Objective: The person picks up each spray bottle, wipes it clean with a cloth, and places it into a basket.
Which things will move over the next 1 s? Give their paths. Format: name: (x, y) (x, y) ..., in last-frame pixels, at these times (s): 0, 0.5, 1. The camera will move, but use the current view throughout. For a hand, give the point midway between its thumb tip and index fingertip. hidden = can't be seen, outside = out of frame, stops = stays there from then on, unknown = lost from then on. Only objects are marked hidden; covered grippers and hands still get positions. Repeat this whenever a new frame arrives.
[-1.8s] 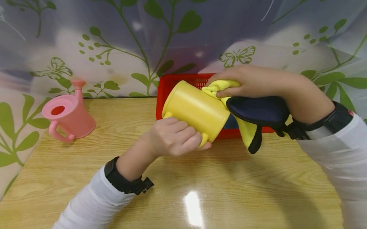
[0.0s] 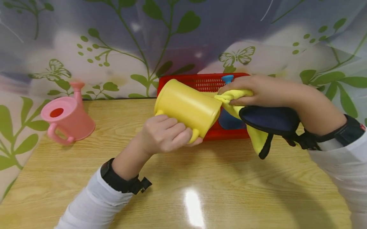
yellow watering can: (188, 108) (190, 109) (195, 111)
yellow and navy cleaning cloth: (257, 118) (258, 117) (241, 106)
left hand: (192, 132) (195, 134) (200, 137)
right hand: (222, 102) (223, 102) (205, 93)

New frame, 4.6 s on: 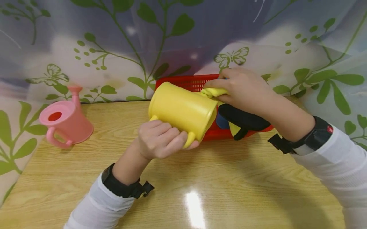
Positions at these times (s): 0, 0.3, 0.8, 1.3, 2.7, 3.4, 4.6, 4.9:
yellow watering can: (183, 110) (181, 111) (183, 111) (179, 107) (197, 98) (206, 105) (205, 106) (205, 109)
yellow and navy cleaning cloth: (233, 114) (231, 114) (238, 113) (256, 111) (258, 124) (258, 125) (255, 129) (255, 128)
left hand: (190, 135) (189, 136) (189, 135) (184, 127) (200, 103) (212, 119) (211, 128) (200, 123)
right hand: (209, 96) (204, 97) (217, 96) (243, 88) (254, 98) (250, 99) (243, 104) (245, 103)

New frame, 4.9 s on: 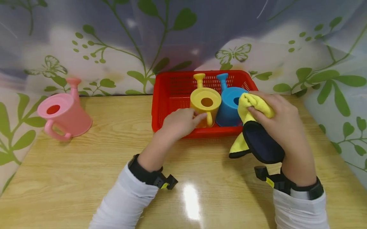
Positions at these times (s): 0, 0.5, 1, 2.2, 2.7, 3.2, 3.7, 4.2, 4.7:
pink watering can: (65, 115) (65, 115) (65, 115) (65, 115) (66, 117) (63, 120) (63, 119) (81, 103) (126, 97)
left hand: (199, 121) (126, 104) (66, 116) (65, 128) (65, 130) (58, 124) (50, 119) (50, 112) (89, 103)
right hand: (246, 102) (247, 103) (248, 103) (250, 102) (251, 101) (252, 102) (251, 102) (250, 101) (253, 99)

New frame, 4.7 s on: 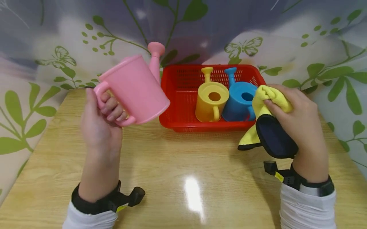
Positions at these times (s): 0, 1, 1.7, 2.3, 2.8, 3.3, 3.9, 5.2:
pink watering can: (135, 90) (192, 101) (189, 99) (190, 96) (194, 101) (196, 109) (196, 108) (191, 102)
yellow and navy cleaning cloth: (268, 120) (254, 120) (212, 133) (206, 131) (211, 118) (215, 104) (213, 116) (214, 142)
left hand: (100, 96) (162, 98) (165, 99) (171, 104) (181, 107) (181, 110) (177, 108) (165, 105)
right hand: (262, 95) (249, 99) (202, 130) (200, 126) (201, 109) (209, 84) (205, 108) (204, 136)

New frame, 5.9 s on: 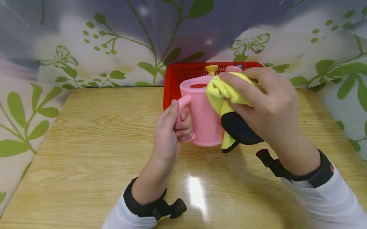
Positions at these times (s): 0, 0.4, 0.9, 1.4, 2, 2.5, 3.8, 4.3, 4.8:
pink watering can: (204, 111) (201, 108) (200, 104) (199, 105) (200, 108) (201, 110) (197, 104) (198, 105) (204, 110)
yellow and navy cleaning cloth: (231, 111) (226, 118) (224, 138) (226, 145) (228, 126) (231, 105) (233, 142) (233, 135) (238, 118)
left hand: (179, 111) (175, 109) (171, 107) (167, 105) (172, 107) (172, 108) (165, 105) (166, 107) (173, 111)
right hand: (222, 86) (219, 96) (213, 128) (215, 138) (218, 106) (221, 75) (222, 138) (223, 123) (228, 92)

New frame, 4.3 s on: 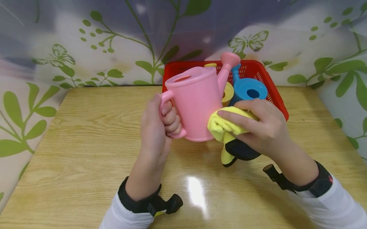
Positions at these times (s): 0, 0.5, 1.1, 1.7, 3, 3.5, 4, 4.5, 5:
pink watering can: (196, 104) (202, 108) (202, 109) (194, 100) (200, 103) (203, 105) (199, 102) (194, 98) (192, 98)
yellow and navy cleaning cloth: (232, 133) (236, 116) (241, 109) (237, 127) (240, 114) (240, 99) (239, 107) (242, 125) (247, 136)
left hand: (164, 106) (171, 109) (169, 108) (160, 104) (165, 105) (168, 106) (163, 105) (158, 104) (156, 103)
right hand: (221, 122) (226, 91) (230, 77) (224, 106) (225, 90) (228, 69) (226, 80) (226, 101) (229, 114)

